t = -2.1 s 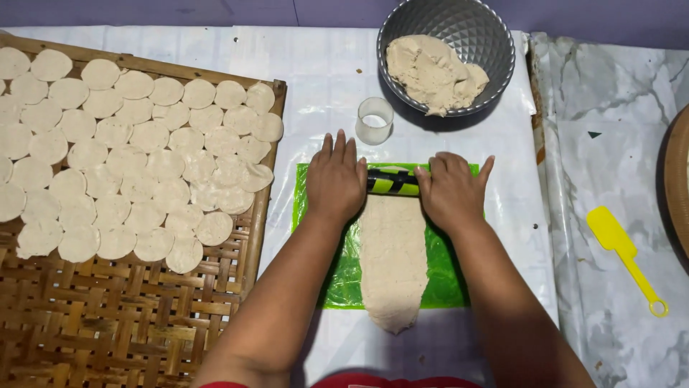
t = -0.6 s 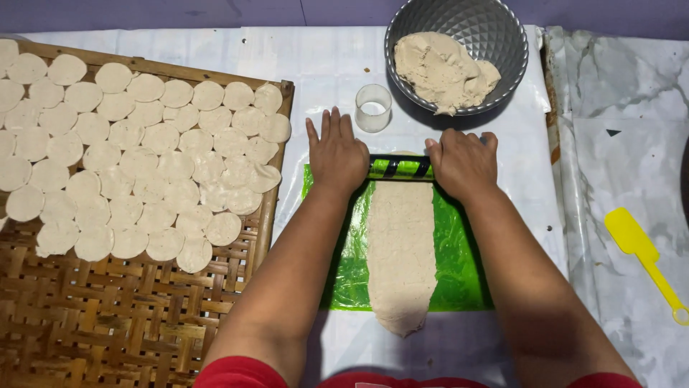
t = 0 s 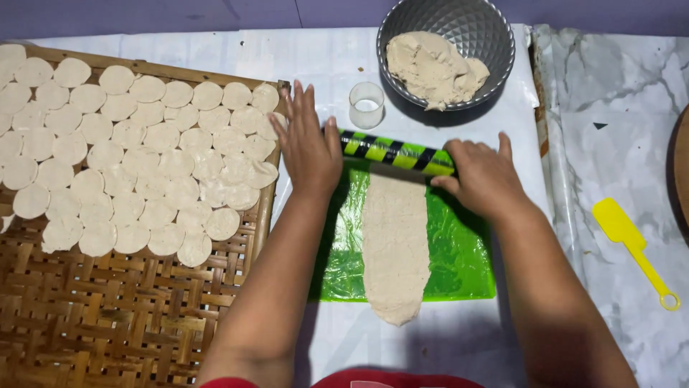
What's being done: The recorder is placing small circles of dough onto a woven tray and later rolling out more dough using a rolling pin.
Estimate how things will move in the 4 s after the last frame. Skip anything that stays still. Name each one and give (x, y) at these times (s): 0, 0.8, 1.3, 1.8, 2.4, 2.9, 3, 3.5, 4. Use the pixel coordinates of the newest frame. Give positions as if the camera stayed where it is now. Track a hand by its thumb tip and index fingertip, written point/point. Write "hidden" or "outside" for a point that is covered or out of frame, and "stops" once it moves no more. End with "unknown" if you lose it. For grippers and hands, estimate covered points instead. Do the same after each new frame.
green and black striped rolling pin: (385, 151) (392, 250) (401, 300) (413, 308) (343, 224) (337, 232) stops
yellow plastic spatula: (634, 249) (634, 249) (634, 249) (633, 256) (429, 317) (473, 320) (496, 318) (528, 315) (506, 263)
small scrap of dough: hidden hidden hidden hidden (396, 328) (401, 332) (403, 326) (372, 282) (354, 295)
left hand: (331, 119)/(306, 85) (357, 235)/(350, 205) (355, 324)/(350, 288) (374, 315)/(365, 286) (323, 253)/(302, 226) (404, 365)/(395, 338) (413, 356)/(405, 330) (369, 276)/(369, 273) (338, 256)/(317, 227)
right hand: (433, 187)/(449, 159) (418, 238)/(427, 205) (434, 330)/(442, 296) (630, 266)/(637, 245) (416, 324)/(415, 315) (460, 323)/(459, 314) (483, 320)/(484, 311) (525, 320)/(526, 310) (502, 266)/(501, 259)

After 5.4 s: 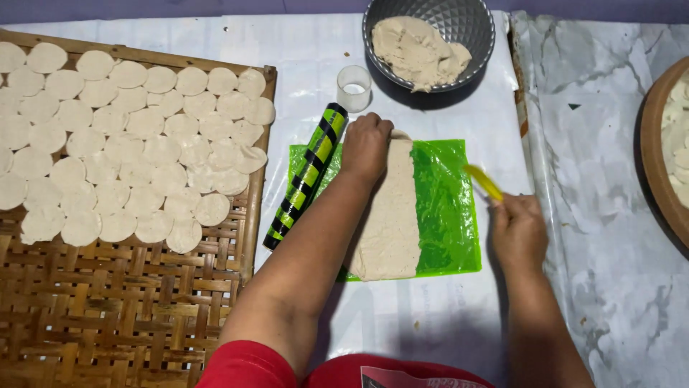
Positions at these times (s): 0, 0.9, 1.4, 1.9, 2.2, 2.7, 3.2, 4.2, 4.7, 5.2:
green and black striped rolling pin: (306, 176) (300, 181) (336, 213) (353, 257) (345, 227) (344, 209) (356, 174) (349, 128) (355, 219) (346, 256)
yellow plastic spatula: (503, 200) (593, 208) (587, 207) stops
left hand: (381, 136)/(388, 129) (329, 227)/(297, 198) (302, 254)/(288, 219) (317, 262)/(311, 229) (305, 195)/(296, 167) (286, 189)/(272, 162) (308, 145)/(295, 122) (310, 99)/(301, 83) (314, 186)/(298, 153) (309, 258)/(300, 228)
right hand: (500, 205)/(501, 199) (578, 222)/(606, 213) (434, 253)/(436, 218) (366, 272)/(375, 230) (364, 200)/(373, 168) (360, 202)/(373, 173) (357, 152)/(380, 125) (364, 148)/(380, 118) (371, 184)/(378, 159) (370, 255)/(382, 217)

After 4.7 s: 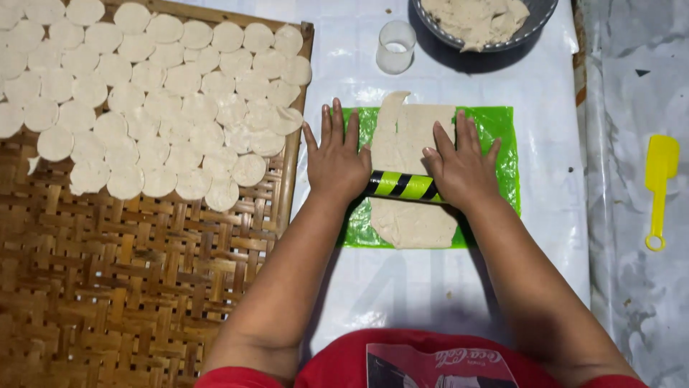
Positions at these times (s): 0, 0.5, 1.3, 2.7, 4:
green and black striped rolling pin: (403, 186) (391, 223) (404, 267) (334, 168) (334, 168)
yellow plastic spatula: (659, 190) (659, 190) (659, 190) (421, 249) (461, 110)
left hand: (366, 147)/(352, 111) (357, 222)/(349, 190) (380, 284)/(369, 246) (390, 285)/(382, 278) (400, 84)/(403, 78)
right hand: (428, 151)/(437, 125) (418, 225)/(433, 187) (441, 267)/(445, 234) (404, 256)/(399, 245) (445, 111)/(445, 105)

